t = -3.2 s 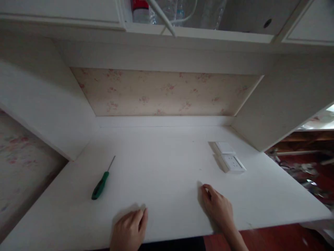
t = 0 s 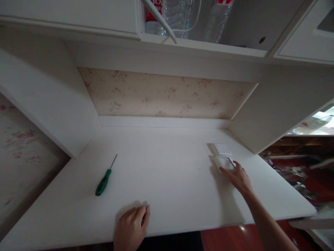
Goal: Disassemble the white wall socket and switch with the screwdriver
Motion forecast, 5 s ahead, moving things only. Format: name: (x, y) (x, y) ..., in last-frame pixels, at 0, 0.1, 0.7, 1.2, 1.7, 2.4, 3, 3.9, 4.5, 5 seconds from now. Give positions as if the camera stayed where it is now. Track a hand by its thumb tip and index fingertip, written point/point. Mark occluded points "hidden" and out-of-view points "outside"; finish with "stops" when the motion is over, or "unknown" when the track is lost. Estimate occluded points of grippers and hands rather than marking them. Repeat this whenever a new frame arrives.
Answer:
wall socket body with dark rim: (225, 165) (219, 166) (170, 169) stops
white socket cover frame: (226, 164) (221, 165) (170, 167) (173, 170) (188, 168) (186, 169) (187, 170) (188, 171) (187, 169) (186, 168)
left hand: (148, 209)/(145, 217) (148, 209)/(145, 216) (147, 209)/(147, 213) (160, 188)/(158, 177) (169, 181)/(169, 165) (169, 185)/(171, 164) (166, 185)/(170, 165) (167, 186)/(170, 164) (165, 178)/(165, 161) (165, 184)/(163, 162)
right hand: (222, 167)/(233, 162) (216, 168)/(228, 163) (168, 176)/(178, 164) (171, 178)/(180, 168) (184, 174)/(193, 167) (183, 176)/(191, 168) (188, 176)/(192, 170) (190, 178)/(189, 172) (187, 178)/(188, 171) (186, 178)/(187, 172)

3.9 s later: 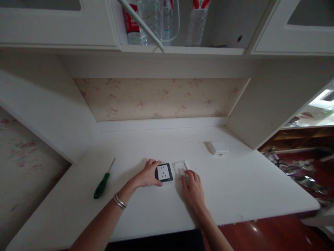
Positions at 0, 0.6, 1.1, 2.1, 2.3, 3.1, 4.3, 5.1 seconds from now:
green-handled screwdriver: (104, 181) (104, 181) (104, 181) (105, 179) (107, 179) (174, 163) (156, 155) (158, 156)
left hand: (161, 187)/(165, 165) (160, 179)/(159, 162) (160, 184)/(158, 163) (108, 176)/(104, 171) (109, 176)/(108, 178) (155, 179)/(155, 177) unknown
right hand: (184, 177)/(184, 172) (182, 177)/(183, 170) (180, 178)/(182, 171) (174, 187)/(172, 185) (153, 207)/(149, 206) (176, 160)/(181, 156) (148, 154)/(153, 153) (154, 151)/(154, 152)

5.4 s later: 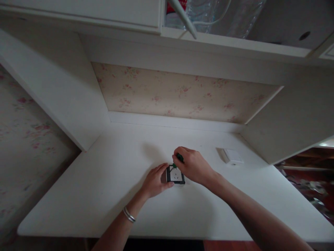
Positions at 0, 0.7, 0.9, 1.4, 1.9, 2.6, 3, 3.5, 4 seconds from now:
right hand: (176, 156)/(175, 158) (175, 157)/(174, 159) (174, 159)/(173, 160) (170, 153)/(175, 154) (173, 163)/(170, 163) (169, 158)/(172, 153) (172, 163)/(170, 157) (167, 157)/(168, 150) (168, 156)/(168, 152)

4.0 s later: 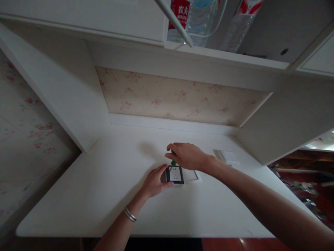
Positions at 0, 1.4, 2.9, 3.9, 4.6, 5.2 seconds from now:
right hand: (169, 154)/(169, 151) (173, 156)/(163, 152) (173, 158)/(168, 156) (170, 155)/(171, 157) (175, 163)/(166, 158) (172, 158)/(169, 158)

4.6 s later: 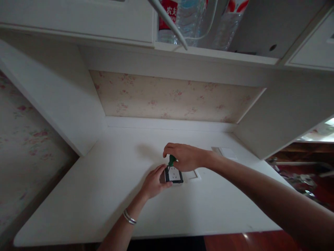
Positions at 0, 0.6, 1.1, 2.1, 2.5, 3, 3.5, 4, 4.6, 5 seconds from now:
green-handled screwdriver: (172, 160) (171, 164) (172, 161) (173, 161) (172, 161) (189, 160) (189, 161) (186, 163) stops
right hand: (172, 162)/(163, 158) (168, 158)/(166, 157) (173, 165)/(162, 157) (174, 165)/(165, 158) (172, 165)/(165, 156) (191, 155)/(189, 157) (190, 157)/(189, 159) (183, 157)/(183, 159) (186, 160)/(177, 156) (183, 159)/(176, 157)

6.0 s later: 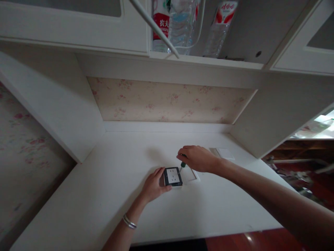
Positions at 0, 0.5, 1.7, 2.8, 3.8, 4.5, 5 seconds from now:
green-handled screwdriver: (184, 163) (184, 161) (184, 164) (185, 162) (186, 163) (195, 158) (196, 175)
left hand: (170, 188)/(166, 168) (171, 189)/(167, 166) (171, 188)/(172, 170) (172, 189)/(173, 169) (172, 189)/(172, 166) (170, 186)/(170, 164) (171, 181)/(167, 164)
right hand: (181, 157)/(180, 157) (185, 162)/(176, 155) (183, 158)/(178, 158) (185, 161)/(177, 156) (186, 163)/(179, 160) (208, 163)/(198, 161) (199, 181)/(196, 176)

